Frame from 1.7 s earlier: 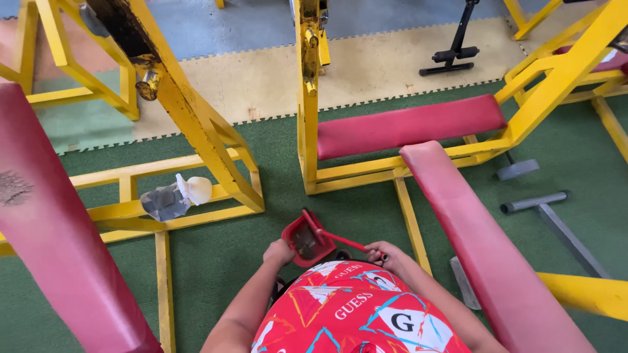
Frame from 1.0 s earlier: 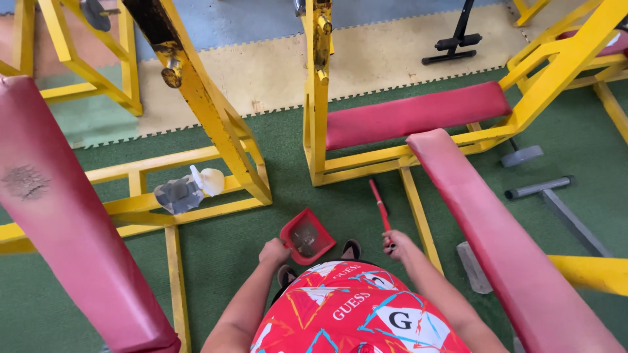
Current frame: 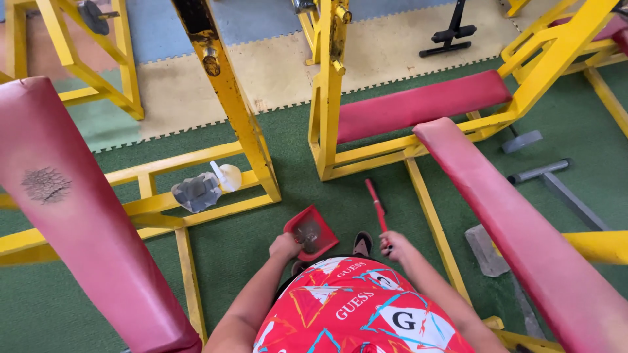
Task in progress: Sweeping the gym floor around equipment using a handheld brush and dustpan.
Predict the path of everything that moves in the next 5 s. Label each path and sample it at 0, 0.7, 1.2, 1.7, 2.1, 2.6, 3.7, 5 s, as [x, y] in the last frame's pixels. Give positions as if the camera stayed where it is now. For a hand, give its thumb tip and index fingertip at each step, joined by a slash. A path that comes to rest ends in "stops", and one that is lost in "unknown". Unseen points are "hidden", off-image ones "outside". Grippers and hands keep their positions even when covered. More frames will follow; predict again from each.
red dustpan: [310, 233] [320, 224] [342, 203] [351, 190] [356, 182] [354, 183] [352, 197] [308, 247]
red hand brush: [379, 211] [385, 212] [416, 190] [389, 188] [426, 171] [390, 181] [392, 193] [391, 213]
left hand: [303, 247]/[294, 242] [303, 234]/[297, 230] [330, 214]/[320, 212] [334, 200]/[324, 198] [338, 193]/[329, 193] [341, 195]/[336, 194] [340, 210]/[333, 208] [286, 275]/[281, 265]
right hand: [379, 235]/[383, 236] [409, 233]/[412, 231] [414, 203]/[418, 203] [422, 202]/[424, 201] [426, 181]/[430, 182] [420, 190]/[425, 189] [436, 196]/[438, 197] [416, 232]/[421, 232]

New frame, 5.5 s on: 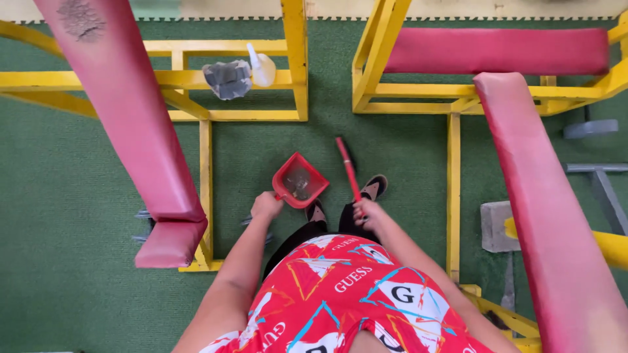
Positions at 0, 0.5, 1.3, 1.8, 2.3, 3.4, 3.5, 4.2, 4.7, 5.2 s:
red dustpan: [299, 181] [289, 190] [298, 243] [304, 258] [300, 271] [313, 278] [315, 278] [324, 264] [340, 255] [352, 237]
red hand brush: [350, 175] [363, 188] [351, 223] [372, 224] [380, 233] [390, 270] [360, 279] [426, 255] [368, 267] [438, 226]
left hand: [284, 197]/[279, 195] [268, 218]/[265, 209] [284, 274]/[279, 265] [287, 295]/[282, 284] [279, 305]/[276, 291] [289, 299]/[288, 286] [292, 298]/[291, 286] [295, 287]/[294, 273] [315, 275]/[315, 262] [323, 257]/[322, 245]
right hand: [353, 205]/[356, 202] [398, 213]/[395, 207] [364, 243]/[368, 242] [410, 244]/[404, 236] [381, 252]/[386, 254] [382, 292]/[386, 295] [358, 309]/[364, 309] [425, 278]/[430, 284] [382, 297]/[386, 293] [447, 253]/[452, 256]

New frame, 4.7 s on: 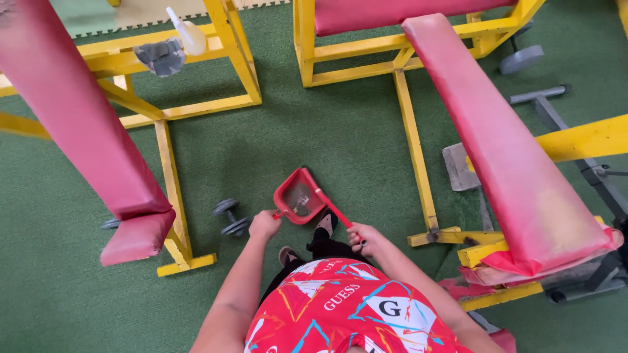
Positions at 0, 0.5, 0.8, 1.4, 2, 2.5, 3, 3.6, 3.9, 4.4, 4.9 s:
red dustpan: [299, 197] [307, 177] [308, 168] [312, 151] [291, 132] [286, 128] [271, 123] [275, 114] [280, 103] [293, 93] [299, 82]
red hand brush: [330, 205] [388, 151] [385, 159] [355, 159] [374, 169] [324, 151] [370, 156] [308, 131] [365, 117] [329, 114] [374, 79]
left hand: [278, 220]/[277, 211] [282, 200]/[280, 191] [289, 191]/[289, 183] [286, 177]/[284, 168] [268, 145]/[269, 142] [260, 135]/[263, 132] [241, 129]/[245, 127] [237, 121]/[240, 116] [242, 115]/[243, 109] [271, 101]/[269, 102] [276, 90]/[273, 90]
right hand: [348, 229]/[352, 226] [401, 174]/[406, 176] [377, 180]/[381, 181] [384, 192]/[381, 183] [364, 181]/[368, 183] [349, 183]/[351, 181] [354, 170]/[357, 174] [327, 166]/[328, 161] [367, 139]/[370, 140] [335, 137]/[340, 138] [383, 101]/[388, 101]

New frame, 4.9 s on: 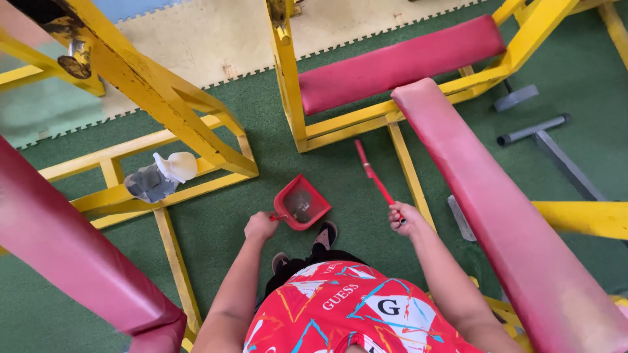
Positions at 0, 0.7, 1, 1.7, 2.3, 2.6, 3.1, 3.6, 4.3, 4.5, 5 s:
red dustpan: [300, 203] [301, 193] [292, 187] [272, 183] [263, 190] [266, 191] [280, 191] [288, 194] [308, 186] [313, 186] [314, 183]
red hand brush: [377, 181] [341, 204] [371, 178] [302, 204] [338, 192] [296, 209] [358, 218] [316, 214] [372, 191] [370, 193] [354, 184]
left hand: [278, 218]/[275, 214] [286, 207]/[282, 202] [274, 202]/[271, 198] [254, 195]/[249, 194] [234, 209]/[238, 202] [245, 201]/[243, 197] [248, 202]/[251, 195] [270, 201]/[267, 198] [280, 203]/[279, 193] [287, 202]/[287, 194] [292, 201]/[293, 194]
right hand: [389, 205]/[394, 205] [375, 225]/[371, 218] [380, 204]/[385, 204] [327, 231]/[328, 225] [327, 213]/[331, 214] [301, 241]/[304, 236] [352, 250]/[359, 246] [315, 249]/[320, 246] [368, 215]/[374, 213] [354, 216]/[356, 216] [380, 205]/[380, 200]

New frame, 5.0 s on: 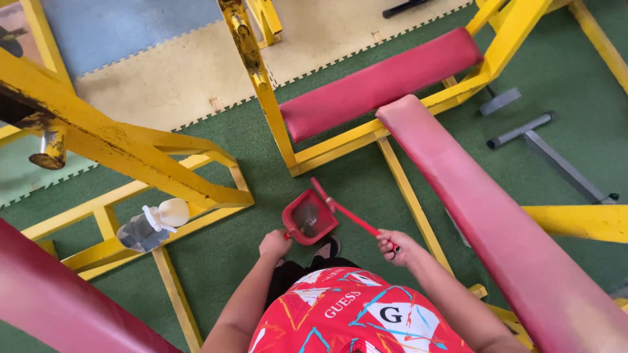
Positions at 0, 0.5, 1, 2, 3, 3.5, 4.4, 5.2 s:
red dustpan: [309, 218] [306, 216] [302, 220] [294, 232] [282, 230] [284, 226] [290, 223] [299, 223]
red hand brush: [349, 215] [345, 214] [353, 212] [316, 240] [329, 236] [349, 223] [321, 232] [334, 230]
left hand: [289, 240]/[289, 231] [290, 245]/[289, 234] [292, 238]/[286, 238] [288, 251]/[282, 238] [269, 245]/[270, 236] [272, 242]/[266, 241] [281, 241]/[274, 239] [285, 237]/[279, 238]
right hand: [378, 235]/[377, 229] [352, 238]/[356, 237] [379, 228]/[383, 226] [342, 252]/[347, 257] [336, 257]/[343, 260] [369, 248]/[371, 244] [357, 251]/[357, 245] [338, 256]/[341, 254]

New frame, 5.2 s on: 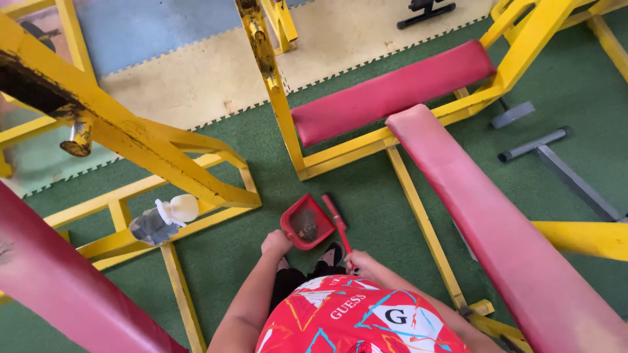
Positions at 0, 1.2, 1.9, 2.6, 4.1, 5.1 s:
red dustpan: [307, 223] [295, 198] [290, 197] [284, 200] [282, 204] [321, 212]
red hand brush: [341, 231] [324, 208] [316, 216] [374, 215] [302, 217] [343, 226]
left hand: [292, 236]/[286, 236] [280, 206]/[272, 208] [272, 202]/[269, 203] [267, 205]/[260, 207] [272, 211]/[267, 206] [303, 218]/[300, 212]
right hand: [344, 258]/[347, 256] [344, 242]/[344, 233] [305, 250]/[306, 245] [365, 236]/[369, 239] [321, 244]/[326, 249] [348, 253]/[354, 257]

